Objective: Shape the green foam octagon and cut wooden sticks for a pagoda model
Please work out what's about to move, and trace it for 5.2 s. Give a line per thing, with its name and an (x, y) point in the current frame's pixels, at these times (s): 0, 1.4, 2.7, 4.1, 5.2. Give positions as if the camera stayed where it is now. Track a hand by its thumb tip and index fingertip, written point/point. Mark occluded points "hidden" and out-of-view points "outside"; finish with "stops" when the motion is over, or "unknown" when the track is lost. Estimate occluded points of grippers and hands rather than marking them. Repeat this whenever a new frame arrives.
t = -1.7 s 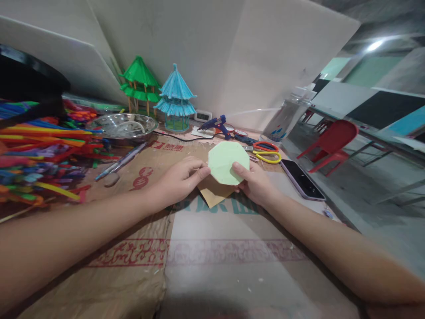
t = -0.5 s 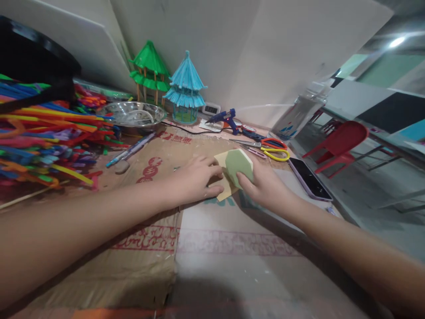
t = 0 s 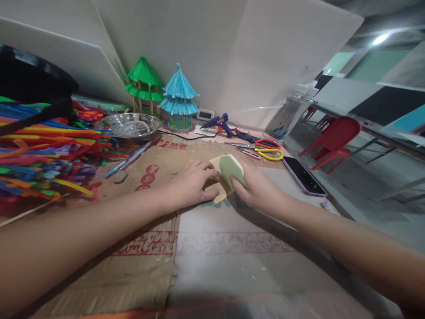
light green foam octagon: (232, 171) (236, 151) (226, 161) (233, 160) (236, 156)
right hand: (229, 177)/(223, 156) (229, 163)/(229, 177) (225, 168)/(219, 150) (238, 155)/(234, 164) (243, 158)/(235, 167)

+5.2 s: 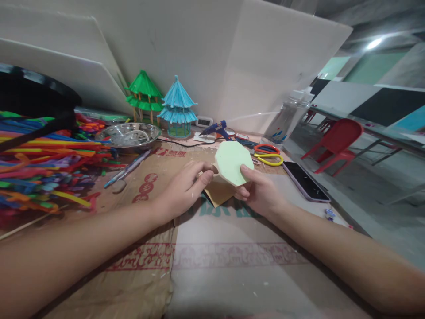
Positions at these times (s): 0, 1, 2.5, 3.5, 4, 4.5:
light green foam octagon: (234, 163) (225, 169) hidden (229, 166) (228, 168) (231, 167)
left hand: (211, 173)/(213, 178) (219, 186)/(215, 195) (216, 197)/(213, 192) (219, 182)/(219, 185) (222, 182)/(213, 188) (221, 179)/(220, 192)
right hand: (240, 166)/(233, 174) (230, 176)/(226, 176) unknown

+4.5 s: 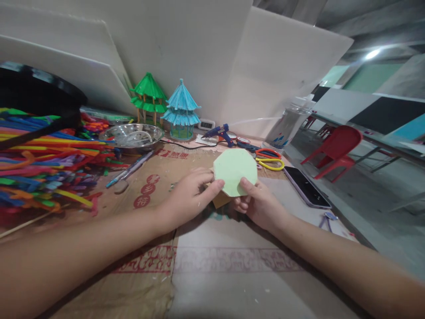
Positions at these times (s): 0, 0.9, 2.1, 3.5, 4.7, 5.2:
light green foam octagon: (235, 171) (237, 185) (233, 167) (233, 174) (259, 207) (254, 201)
tan sandpaper sheet: (222, 195) (222, 195) (222, 195) (222, 195) (238, 187) (201, 155)
left hand: (225, 183)/(223, 196) (219, 200)/(214, 193) (220, 182)/(218, 182) (215, 154)/(209, 129) (227, 200)/(223, 167) (205, 155)/(204, 166)
right hand: (238, 181)/(233, 187) (232, 191)/(224, 188) (237, 169)/(234, 180) (236, 175)/(235, 189) (265, 180)/(259, 179) (252, 210)/(243, 184)

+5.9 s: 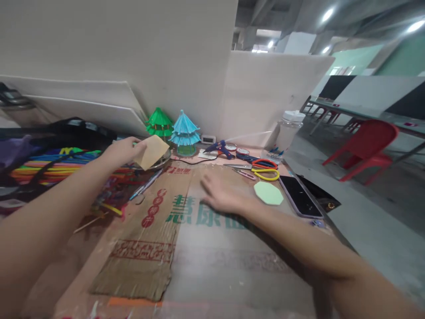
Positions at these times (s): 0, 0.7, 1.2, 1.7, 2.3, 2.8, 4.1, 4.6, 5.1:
tan sandpaper sheet: (151, 152) (157, 172) stops
translucent plastic sheet: (236, 232) (236, 232) (236, 232) (236, 232) (231, 236) (236, 235) (245, 208) (247, 210) (244, 209)
left hand: (146, 145)/(141, 146) (178, 230)/(188, 224) (219, 289)/(230, 276) (236, 292)/(253, 265) (167, 269)/(203, 239) (181, 313)/(213, 250) outside/(299, 309) (248, 293)/(266, 306) outside
right hand: (193, 216)/(188, 201) (212, 205)/(207, 200) (221, 190)/(217, 192) (231, 181)/(225, 187) (258, 295)/(242, 233) (252, 305)/(236, 237) (262, 236)/(255, 236) stops

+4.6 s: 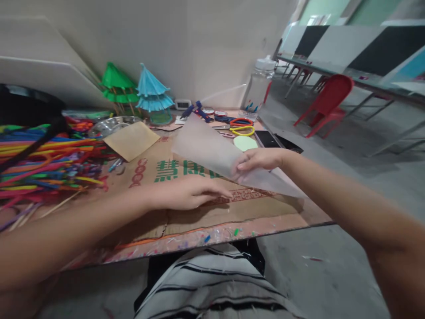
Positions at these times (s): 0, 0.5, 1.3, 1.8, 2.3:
left hand: (227, 206)/(241, 212) (212, 242)/(234, 240) (156, 250)/(180, 252) (149, 255)/(162, 256) (34, 301)/(79, 279)

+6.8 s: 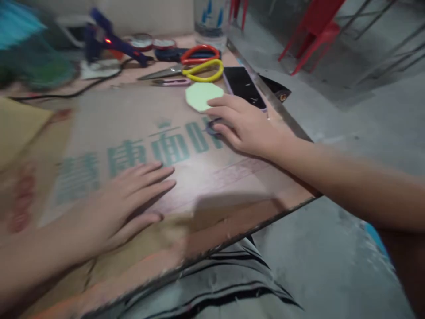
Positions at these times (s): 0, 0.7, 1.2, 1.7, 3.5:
left hand: (156, 214)/(170, 191) (145, 302)/(185, 255) (77, 237)/(128, 217) (144, 188)/(159, 184) (20, 145)/(51, 143)
right hand: (214, 131)/(203, 119) (186, 216)/(188, 209) unknown

